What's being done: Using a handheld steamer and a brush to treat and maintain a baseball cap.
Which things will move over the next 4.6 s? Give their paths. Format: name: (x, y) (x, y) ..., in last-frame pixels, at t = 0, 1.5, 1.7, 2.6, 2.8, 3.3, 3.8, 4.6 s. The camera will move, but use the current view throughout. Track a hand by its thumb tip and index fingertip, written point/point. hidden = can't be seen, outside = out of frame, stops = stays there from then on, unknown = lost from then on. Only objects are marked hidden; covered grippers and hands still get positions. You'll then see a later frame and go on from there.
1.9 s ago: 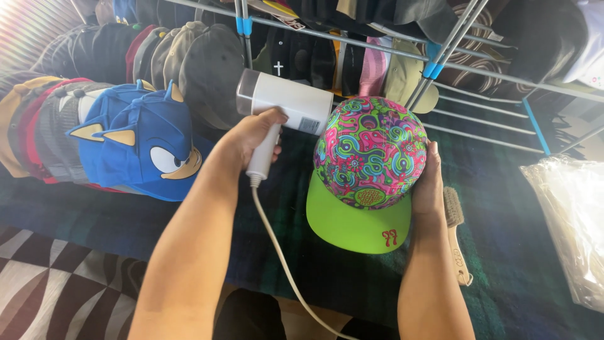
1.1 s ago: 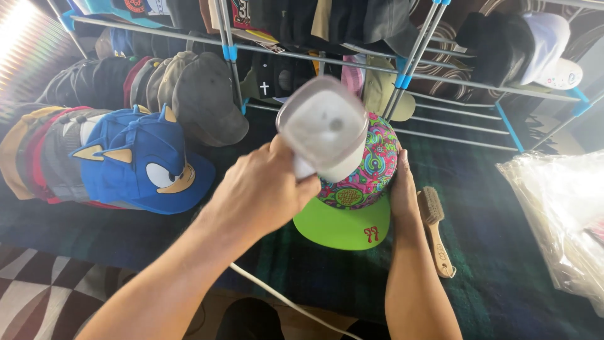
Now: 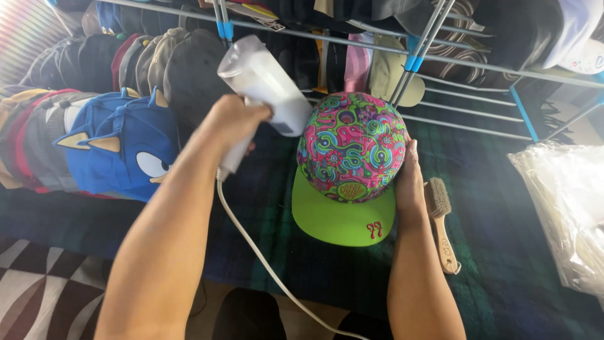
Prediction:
white handheld steamer: (264, 90) (370, 199) (402, 186) (470, 73) (357, 199) (376, 245) (424, 237) (514, 187)
left hand: (276, 116)/(256, 117) (354, 284)/(352, 234) (353, 260)/(354, 215) (306, 217)/(303, 190) (303, 224)/(303, 193) (302, 220)/(299, 191) (305, 219)/(299, 191) (306, 216)/(300, 189)
right hand: (403, 135)/(387, 116) (353, 265)/(367, 233) (391, 247)/(411, 213) (444, 139)/(473, 111) (376, 247)/(401, 210) (402, 284)/(404, 254) (408, 280)/(407, 264) (500, 225)/(533, 209)

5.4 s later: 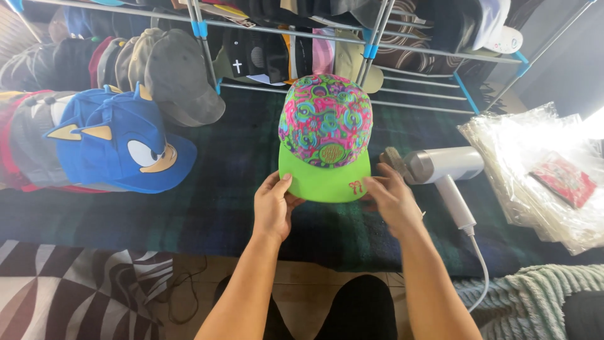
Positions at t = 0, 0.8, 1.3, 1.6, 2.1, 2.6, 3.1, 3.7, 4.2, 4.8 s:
white handheld steamer: (446, 170) (446, 170) (446, 170) (446, 170) (446, 170) (446, 170) (446, 170) (446, 170) (444, 167) (446, 126)
pink patterned cap with green brim: (325, 135) (370, 227) (334, 104) (326, 115) (326, 111) (329, 114) (328, 116) stops
left hand: (288, 174)/(289, 169) (355, 144)/(391, 123) (294, 82)/(287, 58) (286, 101)/(288, 95) (294, 106)/(285, 92) (325, 152)/(281, 117) (325, 163)/(283, 120) (317, 168)/(281, 134) (319, 173)/(319, 159) (310, 188)/(303, 167)
right hand: (375, 176)/(384, 166) (373, 179)/(375, 136) (361, 72)/(372, 57) (376, 78)/(373, 74) (372, 106)/(360, 97) (331, 160)/(372, 110) (322, 169)/(372, 114) (365, 170)/(405, 132) (440, 201)/(455, 182) (432, 183)/(436, 182)

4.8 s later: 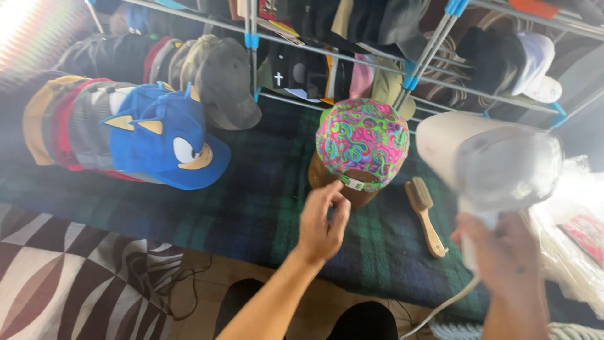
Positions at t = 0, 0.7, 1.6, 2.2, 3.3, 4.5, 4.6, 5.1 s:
white handheld steamer: (486, 165) (276, 93) (287, 117) (304, 156) (373, 61) (327, 171) (329, 121) (342, 83)
left hand: (345, 206)/(341, 185) (284, 115)/(272, 120) (290, 142)/(282, 149) (312, 171)/(306, 152) (352, 80)/(331, 76) (313, 186)/(296, 165) (320, 161)/(295, 141) (340, 117)/(307, 99)
right hand: (466, 220)/(468, 218) (410, 147)/(414, 137) (412, 141)/(388, 139) (411, 140)/(384, 138) (415, 147)/(391, 140) (415, 150)/(397, 140) (422, 141)/(399, 131) (393, 80)/(368, 102)

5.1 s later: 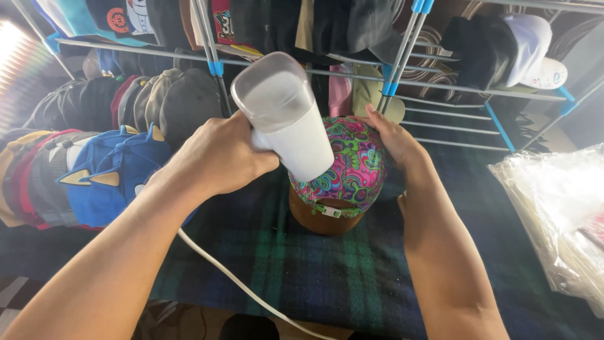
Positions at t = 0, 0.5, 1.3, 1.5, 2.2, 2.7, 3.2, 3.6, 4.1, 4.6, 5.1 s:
white handheld steamer: (283, 118) (344, 84) (273, 75) (262, 60) (401, 123) (337, 106) (419, 146) (348, 177) (422, 236) (428, 227) (428, 163)
left hand: (290, 153)/(257, 134) (323, 107)/(308, 106) (259, 101)/(250, 96) (274, 102)/(249, 83) (321, 214)/(300, 184) (325, 219)/(303, 190) (322, 220)/(303, 191) (320, 221)/(303, 191) (319, 222)/(301, 191) (320, 223)/(315, 194) (318, 224)/(318, 195)
right hand: (353, 100)/(337, 122) (385, 124)/(373, 125) (372, 167)/(390, 140) (401, 172)/(400, 152) (388, 173)/(397, 167) (353, 135)/(375, 133) (431, 187)/(434, 153) (355, 223)/(386, 188) (400, 257)/(395, 278) (418, 246)/(407, 254) (436, 173)/(427, 187)

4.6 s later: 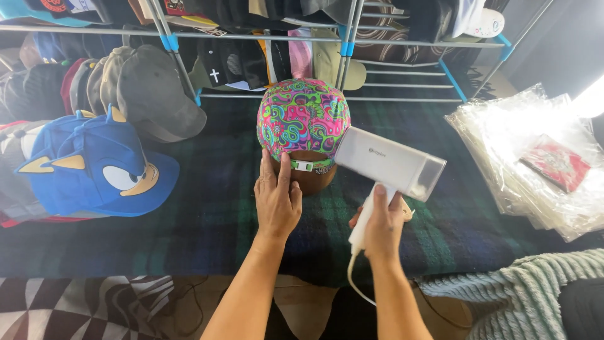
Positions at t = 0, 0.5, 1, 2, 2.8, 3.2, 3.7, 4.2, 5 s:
white handheld steamer: (389, 167) (386, 114) (343, 95) (410, 108) (320, 31) (365, 49) (387, 110) (392, 160) (386, 117)
right hand: (381, 184)/(374, 195) (393, 121)/(388, 137) (349, 134)/(356, 107) (408, 131)/(416, 134) (332, 41)/(348, 47) (376, 56)/(391, 66) (392, 124)/(387, 131) (385, 177)/(386, 179) (391, 124)/(391, 131)

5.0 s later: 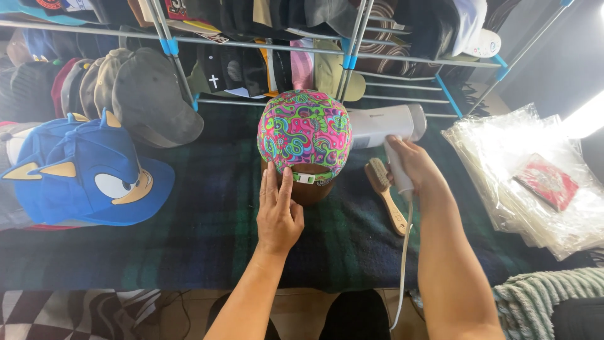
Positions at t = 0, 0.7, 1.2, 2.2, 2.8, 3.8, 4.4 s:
white handheld steamer: (387, 128) (365, 91) (336, 44) (398, 161) (370, 84) (395, 163) (396, 127)
right hand: (391, 136)/(390, 143) (372, 125)/(381, 105) (346, 48)/(363, 52) (404, 175)/(400, 181) (368, 121)/(387, 111) (385, 184)/(395, 182) (390, 140)/(396, 147)

